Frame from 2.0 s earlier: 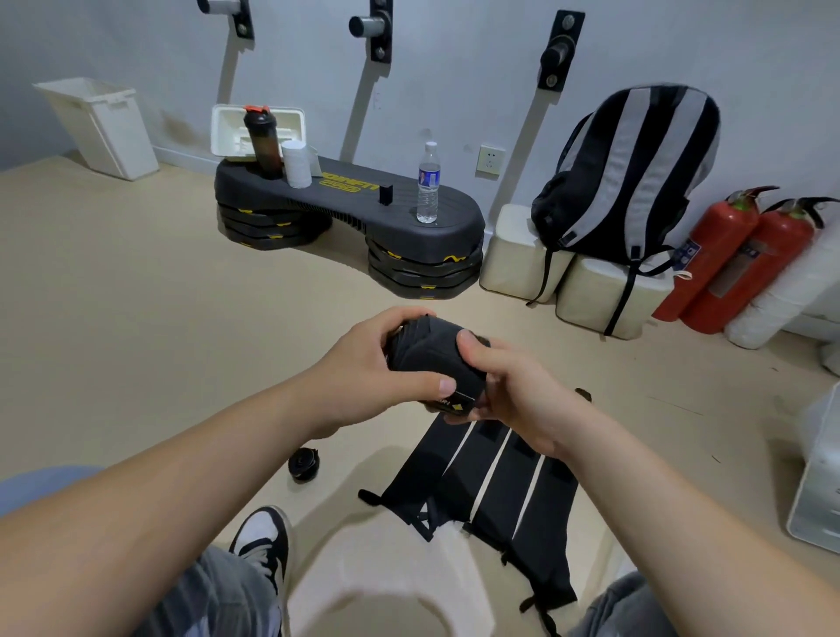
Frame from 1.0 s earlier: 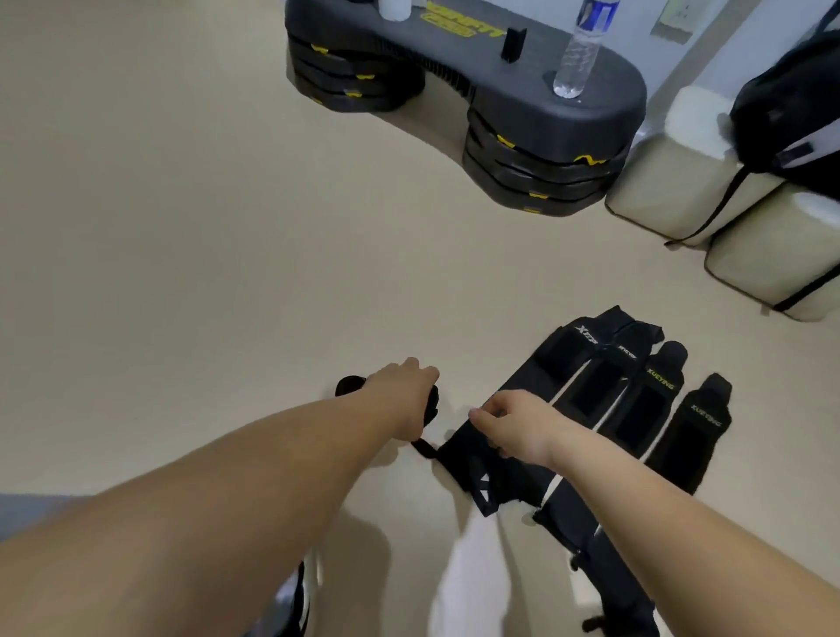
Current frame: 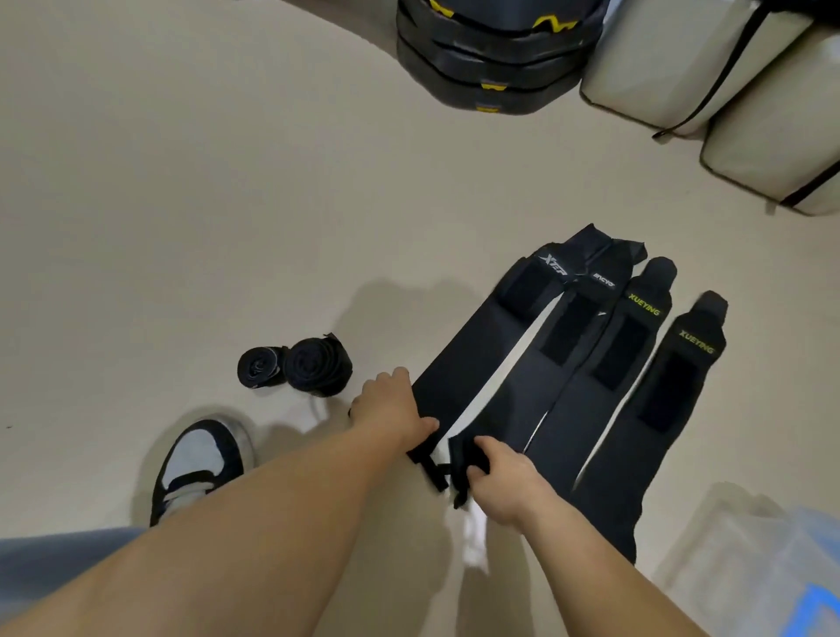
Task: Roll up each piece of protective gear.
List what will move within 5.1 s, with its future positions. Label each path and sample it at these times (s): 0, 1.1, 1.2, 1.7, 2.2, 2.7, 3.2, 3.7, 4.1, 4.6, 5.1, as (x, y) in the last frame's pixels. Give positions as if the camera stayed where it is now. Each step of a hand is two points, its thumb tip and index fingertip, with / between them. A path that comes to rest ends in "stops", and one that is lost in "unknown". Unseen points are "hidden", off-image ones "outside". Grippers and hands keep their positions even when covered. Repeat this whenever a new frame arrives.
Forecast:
black XTEP support wrap: (483, 341) (625, 252) (698, 215) (659, 372) (513, 464) (432, 487) (432, 466) (417, 443) (401, 429) (460, 413) (627, 389)
black support wrap with small white logo: (541, 368) hidden hidden hidden hidden hidden (490, 425) (486, 413) (486, 418) (513, 460) hidden
left hand: (434, 420)/(402, 390) (722, 180)/(686, 191) unknown
right hand: (473, 464)/(470, 437) (753, 253)/(639, 304) outside/(737, 298) outside/(816, 477) (545, 364)/(503, 377) (488, 542)/(440, 519) (493, 407)/(520, 387) (493, 397)/(492, 395) (531, 369)/(533, 354) (528, 323)/(498, 348) outside/(670, 230)

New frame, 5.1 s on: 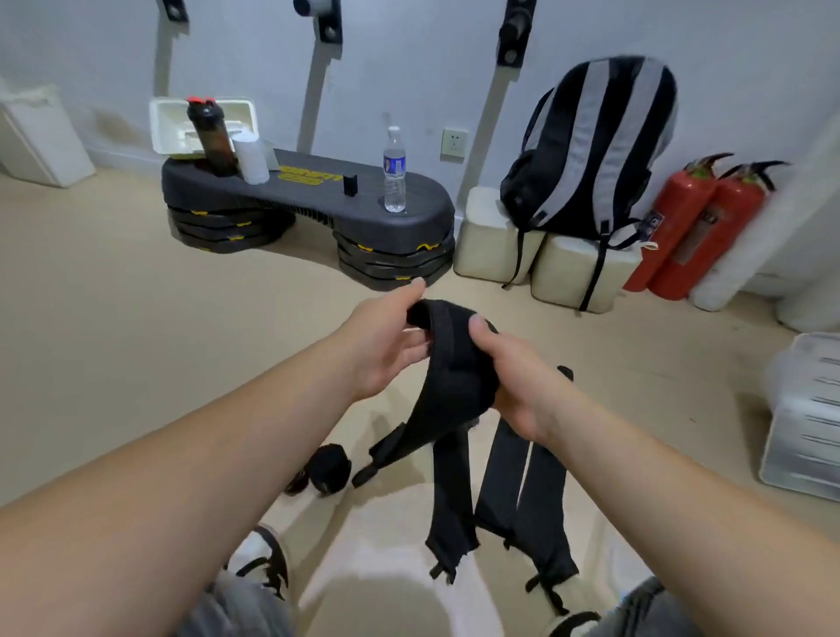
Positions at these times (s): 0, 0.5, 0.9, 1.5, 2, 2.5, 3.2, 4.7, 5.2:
black XTEP support wrap: (453, 374) (488, 391) (443, 319) (485, 335) (465, 338) (457, 332) (454, 345) (470, 363) (461, 365)
left hand: (426, 287)/(440, 304) (479, 347)/(494, 346) (417, 277)/(432, 283) (465, 314)/(480, 332) (460, 288)/(439, 295) (446, 289)/(458, 293) (447, 291)/(458, 306) (464, 305)/(458, 325) (472, 315)/(467, 319)
right hand: (469, 318)/(448, 336) (508, 294)/(476, 310) (443, 326)/(442, 330) (488, 292)/(472, 301) (494, 297)/(487, 323) (524, 257)/(507, 300) (502, 287)/(484, 295) (479, 308)/(479, 302) (480, 329)/(473, 314)

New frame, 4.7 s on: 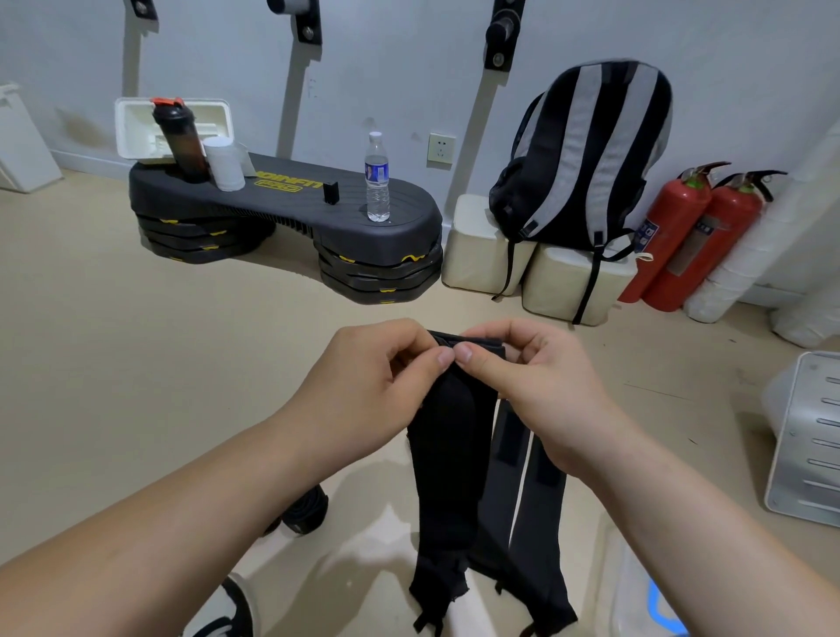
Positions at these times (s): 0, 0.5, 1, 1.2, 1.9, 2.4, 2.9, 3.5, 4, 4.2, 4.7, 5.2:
black XTEP support wrap: (450, 420) (439, 426) (441, 426) (444, 421) (443, 426) (431, 423) (447, 415) (432, 425) (452, 399) (446, 400) (445, 403) (439, 406)
left hand: (443, 350)/(436, 374) (452, 364)/(446, 368) (449, 357)/(445, 361) (452, 353)/(450, 356) (445, 350)/(463, 350) (431, 350)/(448, 337) (443, 353)/(464, 349) (434, 331)/(450, 339) (452, 336)/(459, 334) (435, 309)/(466, 343) (451, 347)/(451, 357) (437, 299)/(451, 328)
right hand: (461, 352)/(461, 345) (461, 384)/(454, 362) (454, 370)/(455, 354) (453, 361)/(458, 350) (464, 357)/(455, 341) (467, 330)/(428, 362) (470, 350)/(454, 337) (449, 350)/(440, 323) (458, 325)/(460, 340) (454, 344)/(458, 344) (481, 303)/(442, 345) (448, 324)/(430, 337)

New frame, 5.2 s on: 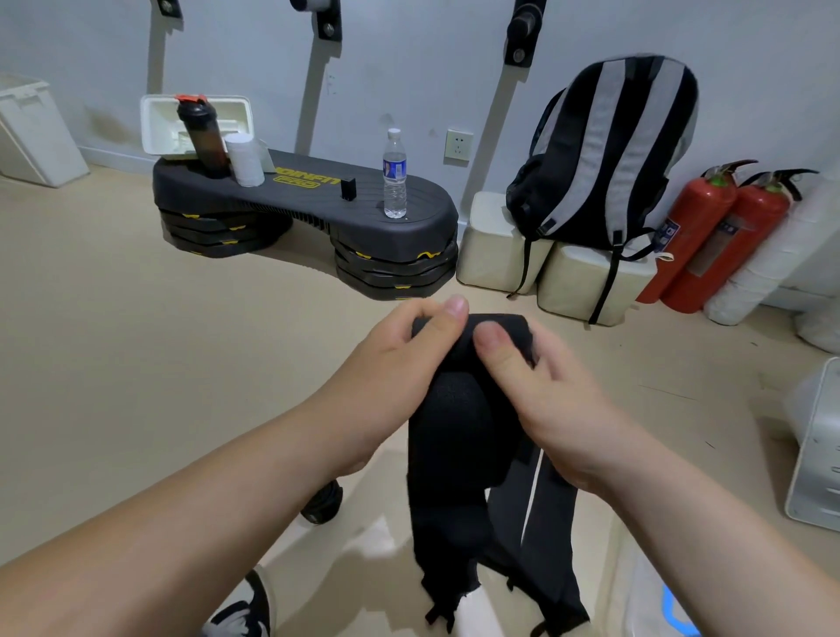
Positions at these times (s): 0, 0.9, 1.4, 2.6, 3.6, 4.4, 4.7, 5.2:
black XTEP support wrap: (462, 401) (454, 392) (465, 393) (455, 397) (460, 360) (478, 402) (478, 382) (497, 378)
left hand: (463, 294)/(475, 324) (461, 286)/(480, 337) (481, 321)/(466, 301) (423, 268)/(460, 315) (459, 286)/(473, 300) (452, 331)/(461, 300) (457, 323)/(447, 326) (470, 388)/(474, 423)
right hand: (474, 319)/(454, 333) (467, 364)/(473, 344) (485, 297)/(448, 319) (473, 322)/(449, 323) (469, 360)/(468, 303) (466, 355)/(443, 363) (489, 321)/(461, 331) (523, 303)/(494, 321)

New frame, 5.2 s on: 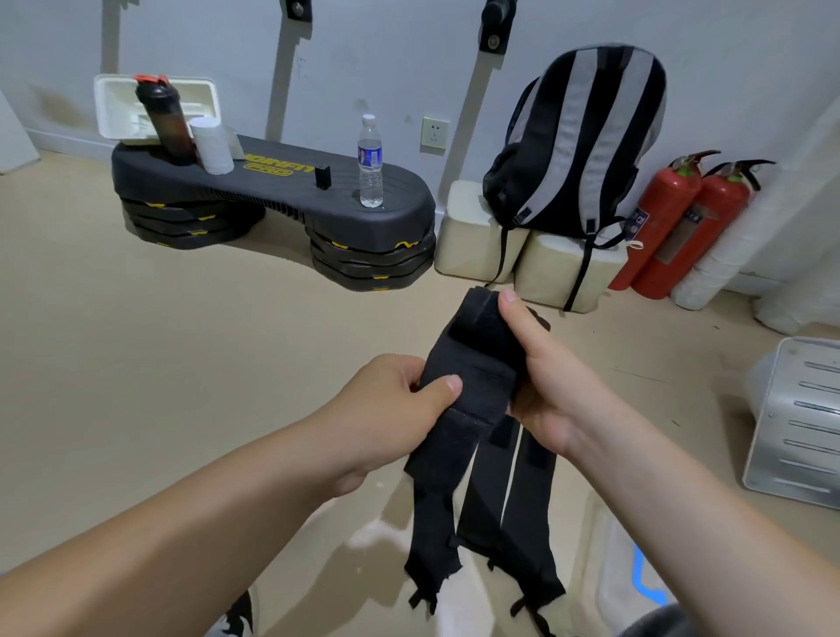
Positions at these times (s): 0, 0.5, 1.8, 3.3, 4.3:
black XTEP support wrap: (475, 365) (474, 342) (454, 367) (540, 428) (346, 518)
left hand: (448, 376)/(452, 410) (431, 327)/(428, 370) (453, 313)/(448, 329) (575, 461)/(562, 402) (344, 539)/(330, 499)
right hand: (499, 290)/(471, 309) (458, 356)/(474, 302) (452, 347)/(437, 331) (543, 390)/(537, 398) (376, 468)/(385, 481)

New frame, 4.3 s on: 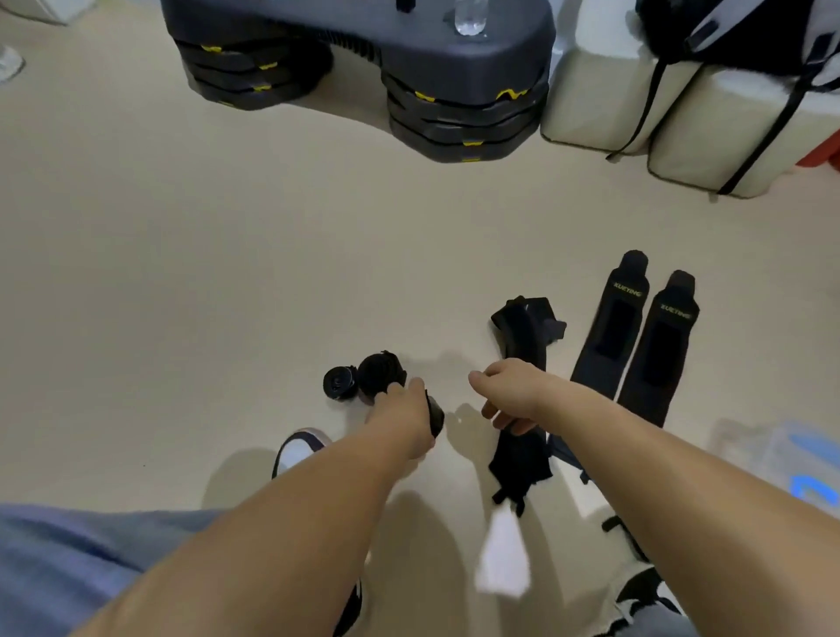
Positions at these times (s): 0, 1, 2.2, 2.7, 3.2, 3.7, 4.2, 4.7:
black XTEP support wrap: (432, 415) (395, 432) stops
black support wrap with small white logo: (522, 352) (535, 394) (597, 382) (716, 333) (688, 394) (783, 383) (743, 418) (764, 372)
left hand: (429, 436)/(414, 394) (505, 435)/(498, 423) (607, 367)/(624, 364) (685, 155)/(734, 272) (716, 346)/(740, 339) (793, 335)/(821, 338) outside/(812, 351) outside/(831, 370)
right hand: (471, 371)/(478, 384) (568, 436)/(560, 446) (601, 313)/(573, 339) (791, 339)/(757, 299) outside/(801, 291) outside/(800, 318) (835, 438)/(800, 366) outside

